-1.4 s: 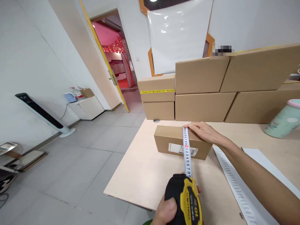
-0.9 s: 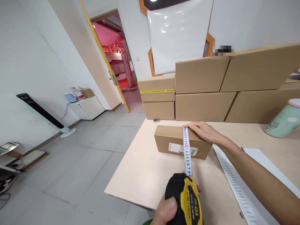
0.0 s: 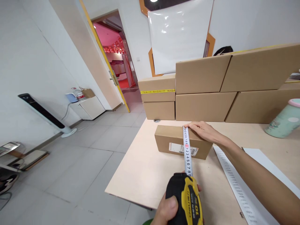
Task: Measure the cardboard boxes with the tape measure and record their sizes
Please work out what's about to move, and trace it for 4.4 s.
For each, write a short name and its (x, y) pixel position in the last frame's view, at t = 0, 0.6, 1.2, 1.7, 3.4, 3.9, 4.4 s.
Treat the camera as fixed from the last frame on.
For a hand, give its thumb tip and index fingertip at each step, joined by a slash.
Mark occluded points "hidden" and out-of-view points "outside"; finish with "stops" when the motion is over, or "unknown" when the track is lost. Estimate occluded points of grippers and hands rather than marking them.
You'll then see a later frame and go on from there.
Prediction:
yellow and black tape measure: (184, 199) (185, 199) (186, 200) (189, 201) (181, 173) stops
left hand: (174, 194)/(189, 176) (177, 194)/(192, 180) (177, 201)/(188, 173) outside/(191, 170) (221, 199)/(220, 199) unknown
right hand: (190, 124)/(183, 126) (190, 124)/(183, 126) (190, 123)/(183, 127) (199, 117)/(193, 115) (224, 186)/(220, 184) (208, 224)/(214, 214) outside/(246, 218)

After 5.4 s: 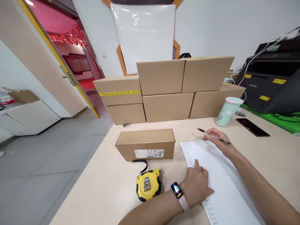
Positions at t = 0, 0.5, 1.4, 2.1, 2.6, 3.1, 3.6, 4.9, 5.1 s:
black and clear pen: (214, 136) (207, 144) (208, 142) (207, 143) (207, 143) (207, 143) stops
left hand: (216, 192)/(203, 167) (218, 196)/(198, 158) stops
right hand: (206, 135)/(206, 134) (192, 137)/(194, 144) (191, 145)/(198, 150) (191, 146)/(197, 150) (192, 146)/(198, 150) (192, 146)/(198, 150) stops

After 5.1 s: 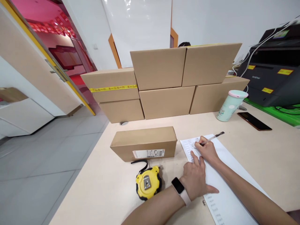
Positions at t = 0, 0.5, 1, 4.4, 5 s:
yellow and black tape measure: (149, 183) (149, 183) (149, 183) (106, 214) (97, 178)
black and clear pen: (212, 138) (211, 138) (211, 139) (196, 149) (196, 149)
left hand: (222, 196)/(200, 156) (221, 195)/(200, 156) (221, 195)/(200, 156) outside/(108, 213) (92, 178)/(103, 177)
right hand: (196, 143)/(201, 147) (196, 143)/(202, 147) (196, 143)/(202, 147) (199, 170)/(199, 166) (183, 166)/(184, 163)

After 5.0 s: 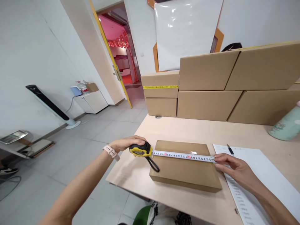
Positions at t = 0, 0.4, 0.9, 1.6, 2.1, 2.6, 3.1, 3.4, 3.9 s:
left hand: (146, 143)/(149, 147) (143, 145)/(146, 149) (142, 144)/(145, 150) (133, 140)/(141, 149) (136, 137)/(140, 146) (134, 139)/(140, 147) stops

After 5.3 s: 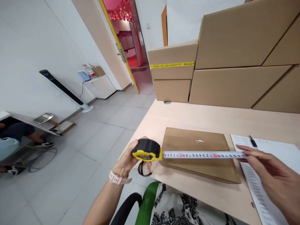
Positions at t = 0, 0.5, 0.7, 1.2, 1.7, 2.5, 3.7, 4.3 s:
yellow and black tape measure: (147, 151) (184, 219) (166, 203) (136, 176) (149, 154) (152, 138) (191, 177) (180, 192)
flat brown cardboard box: (198, 153) (198, 153) (198, 153) (195, 153) (192, 146) (203, 145) (196, 155) (196, 155)
left hand: (140, 140)/(149, 143) outside/(204, 207) unknown
right hand: (250, 158)/(247, 154) (229, 206)/(218, 197) (228, 192)/(217, 156) (227, 181)/(219, 160) (218, 175)/(213, 156) (237, 162)/(228, 138) (205, 131)/(199, 133) (201, 131)/(196, 132)

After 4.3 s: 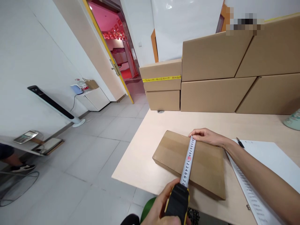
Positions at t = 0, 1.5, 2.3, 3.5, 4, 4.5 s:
left hand: (181, 223)/(181, 180) (175, 212)/(180, 181) (173, 214)/(180, 180) unknown
right hand: (193, 137)/(189, 139) (194, 138)/(196, 139) stops

